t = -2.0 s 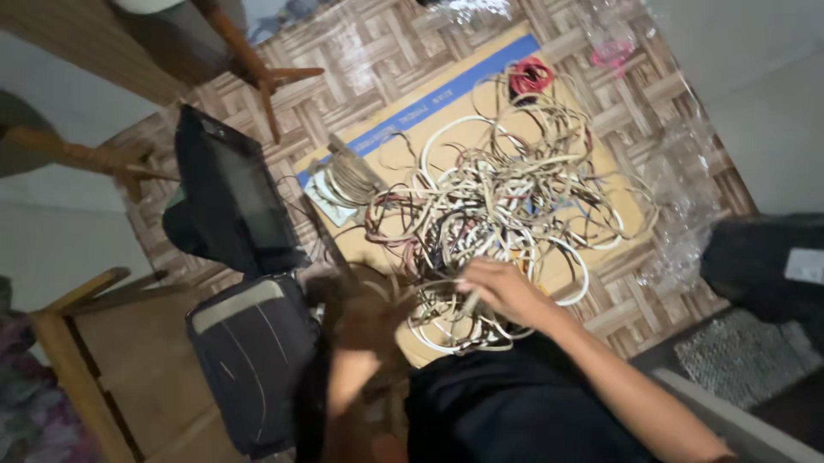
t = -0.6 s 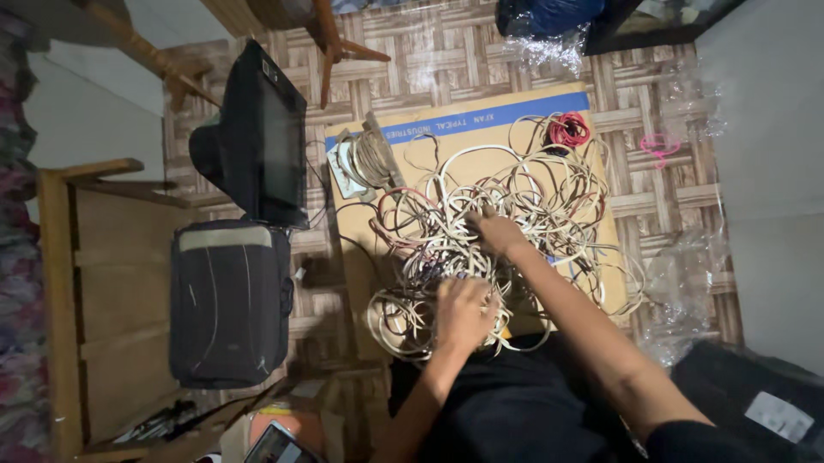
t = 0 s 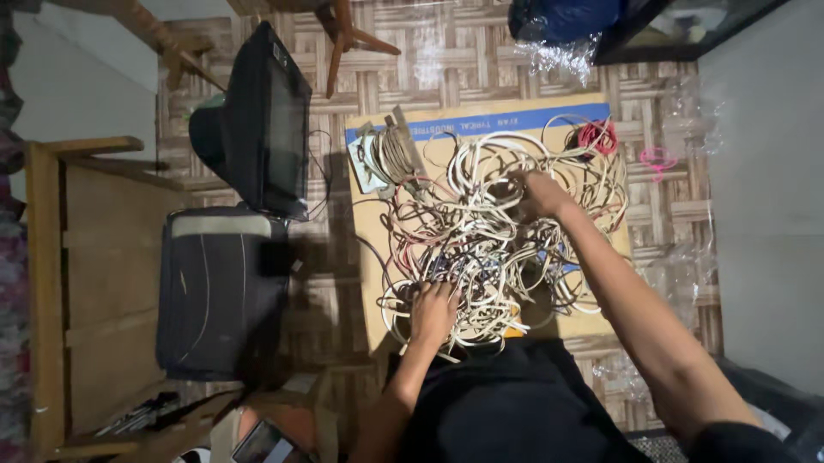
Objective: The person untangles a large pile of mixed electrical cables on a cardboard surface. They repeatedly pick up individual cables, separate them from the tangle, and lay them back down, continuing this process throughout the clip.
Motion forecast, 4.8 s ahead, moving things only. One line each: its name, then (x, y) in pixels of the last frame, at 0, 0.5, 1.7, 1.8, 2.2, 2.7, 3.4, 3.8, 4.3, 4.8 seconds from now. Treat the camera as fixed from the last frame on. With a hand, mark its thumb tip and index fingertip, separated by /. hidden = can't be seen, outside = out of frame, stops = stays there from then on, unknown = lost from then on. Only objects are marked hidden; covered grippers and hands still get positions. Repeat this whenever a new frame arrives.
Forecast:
tangled pile of electrical cables: (496, 231) (496, 235) (516, 238) (514, 238) (510, 234) (509, 229) (511, 228) (521, 221) (528, 224) (515, 228)
left hand: (457, 290)/(450, 283) (456, 315)/(455, 311) (428, 243)/(417, 218) (427, 244)/(421, 226) (387, 266)/(381, 261) (425, 261)/(425, 235) (412, 272)/(404, 240) (504, 273)/(502, 243) (483, 244)/(483, 230) (453, 301)/(451, 275)
right hand: (524, 194)/(514, 165) (456, 215)/(459, 214) (452, 252)/(453, 231) (446, 242)/(442, 225) (467, 279)/(481, 270) (530, 273)/(545, 258) (554, 252)/(563, 236) (514, 272)/(515, 264) (527, 292)/(528, 272) (533, 259)/(528, 259)

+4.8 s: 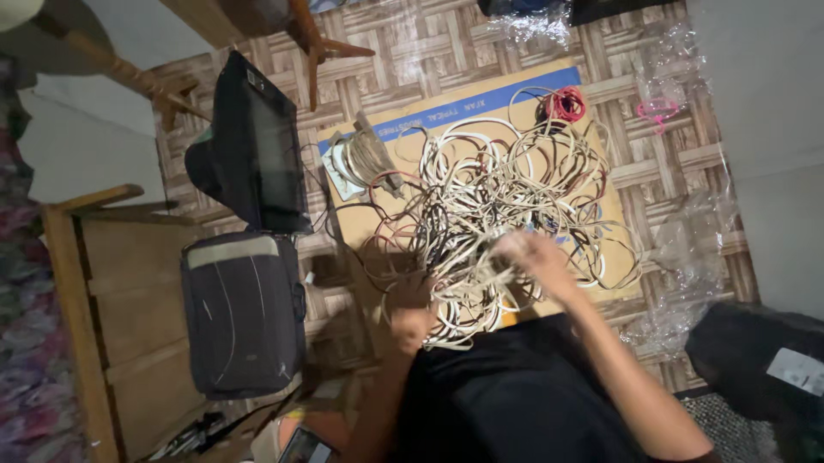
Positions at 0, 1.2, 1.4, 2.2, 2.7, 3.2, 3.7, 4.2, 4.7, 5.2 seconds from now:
tangled pile of electrical cables: (489, 221) (473, 216) (472, 223) (478, 235) (485, 232) (489, 227) (478, 220) (493, 218) (490, 222) (480, 223)
left hand: (441, 300)/(435, 276) (397, 286)/(401, 274) (415, 312)/(415, 300) (396, 334)/(386, 308) (455, 320)/(457, 288) (462, 280)/(464, 258) (388, 243)/(385, 228) (403, 218)/(400, 210) (449, 277)/(440, 268) (438, 295)/(425, 273)
right hand: (511, 248)/(508, 249) (504, 267)/(516, 260) (445, 320)/(449, 304) (569, 249)/(561, 255) (473, 280)/(482, 244) (511, 244)/(508, 226) (562, 202)/(569, 200) (485, 239)/(476, 223) (475, 273)/(471, 251) (530, 196)/(526, 199)

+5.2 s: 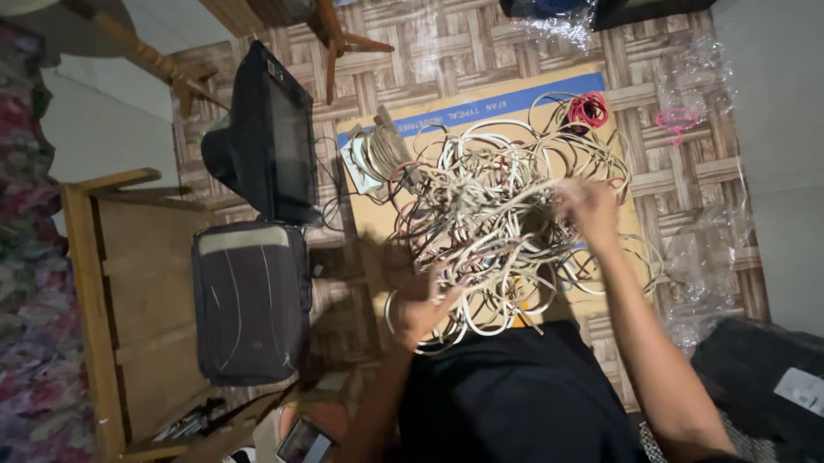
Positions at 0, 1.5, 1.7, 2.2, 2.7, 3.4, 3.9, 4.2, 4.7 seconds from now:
tangled pile of electrical cables: (500, 219) (511, 213) (513, 208) (525, 198) (517, 203) (507, 211) stops
left hand: (451, 290)/(440, 266) (481, 299)/(477, 280) (496, 283)/(491, 273) (530, 187)/(529, 183) (478, 216)/(475, 207) (471, 255)/(472, 239) (498, 248)/(491, 237) (497, 252)/(489, 222) (458, 269)/(451, 262)
right hand: (553, 194)/(549, 197) (581, 219)/(594, 209) (560, 233)/(574, 220) (582, 256)/(588, 252) (583, 221)/(600, 201) (606, 225)/(613, 231) (539, 240)/(557, 208) (517, 248)/(517, 231) (527, 253)/(525, 222)

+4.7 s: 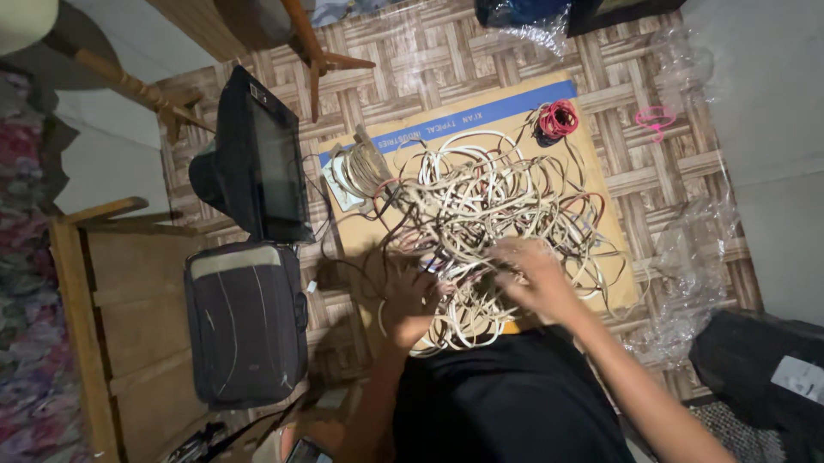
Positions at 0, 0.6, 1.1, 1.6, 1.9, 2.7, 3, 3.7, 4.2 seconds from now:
tangled pile of electrical cables: (487, 229) (484, 233) (485, 236) (474, 235) (473, 237) (467, 230) (476, 235) (490, 235) (489, 245)
left hand: (441, 290)/(434, 284) (382, 294)/(369, 281) (445, 306)/(437, 294) (437, 324)/(445, 313) (447, 340)/(454, 329) (419, 271)/(425, 256) (406, 273)/(417, 260) (419, 293)/(414, 282) (489, 311)/(455, 285)
right hand: (506, 271)/(502, 242) (544, 205)/(543, 206) (475, 291)/(482, 276) (496, 281)/(482, 255) (430, 286)/(406, 247) (467, 313)/(466, 288) (470, 320)/(464, 300) (511, 267)/(510, 231) (567, 221)/(563, 222)

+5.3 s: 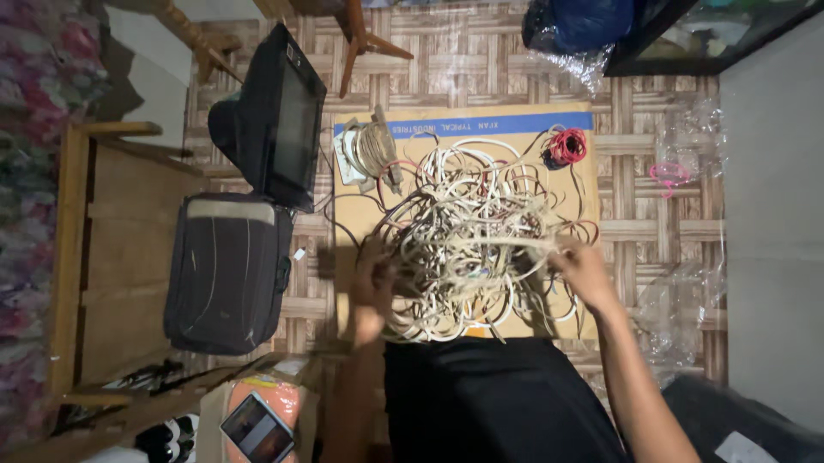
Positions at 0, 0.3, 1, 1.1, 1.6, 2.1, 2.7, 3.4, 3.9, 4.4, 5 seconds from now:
tangled pile of electrical cables: (470, 242) (466, 240) (473, 239) (479, 238) (471, 222) (471, 229) (466, 242) (449, 244) (433, 241) (446, 248) (465, 237)
left hand: (394, 265)/(388, 255) (464, 285)/(442, 257) (470, 317)/(468, 300) (471, 294)/(463, 275) (419, 260)/(407, 245) (449, 289)/(430, 254) (373, 258)/(363, 255) (398, 326)/(388, 292) (305, 223)/(306, 215) (362, 239)/(372, 223) (350, 215)/(354, 201)
right hand: (547, 251)/(542, 240) (499, 258)/(499, 243) (478, 258)/(472, 254) (478, 249)/(471, 248) (556, 165)/(553, 161) (515, 246)/(536, 210) (545, 257)/(557, 239) (441, 294)/(453, 282) (548, 282)/(542, 287) (550, 251)/(528, 241) (546, 250)/(558, 234)

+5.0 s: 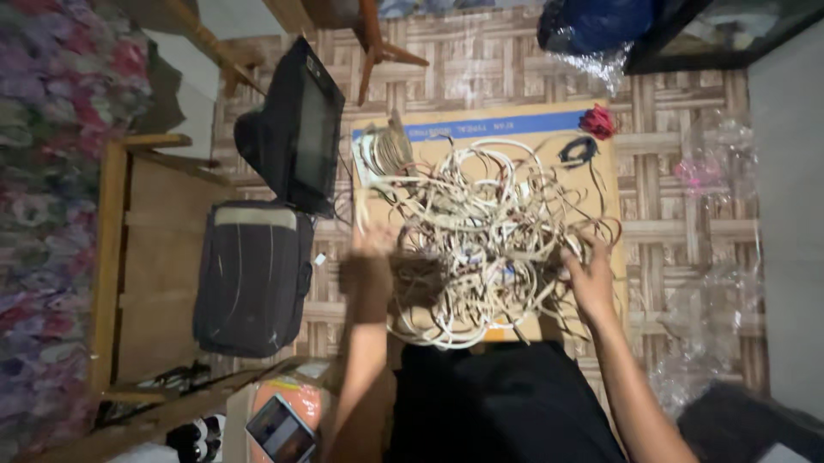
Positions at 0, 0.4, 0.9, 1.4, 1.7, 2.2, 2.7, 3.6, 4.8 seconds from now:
tangled pile of electrical cables: (483, 242) (462, 239) (459, 237) (482, 233) (478, 227) (465, 243) (467, 238) (472, 236) (457, 226)
left hand: (371, 224)/(374, 210) (387, 265)/(375, 250) (358, 249)/(348, 258) (430, 281)/(432, 263) (429, 289)/(425, 265) (392, 270)/(387, 261) (435, 265)/(436, 251) (436, 281)/(422, 238) (390, 269)/(401, 258)
right hand: (565, 253)/(577, 237) (435, 278)/(440, 267) (559, 228)/(550, 231) (440, 268)/(450, 244) (431, 290)/(442, 271) (565, 210)/(571, 206) (442, 281)/(466, 242) (435, 252)/(434, 229) (434, 288)/(432, 270)

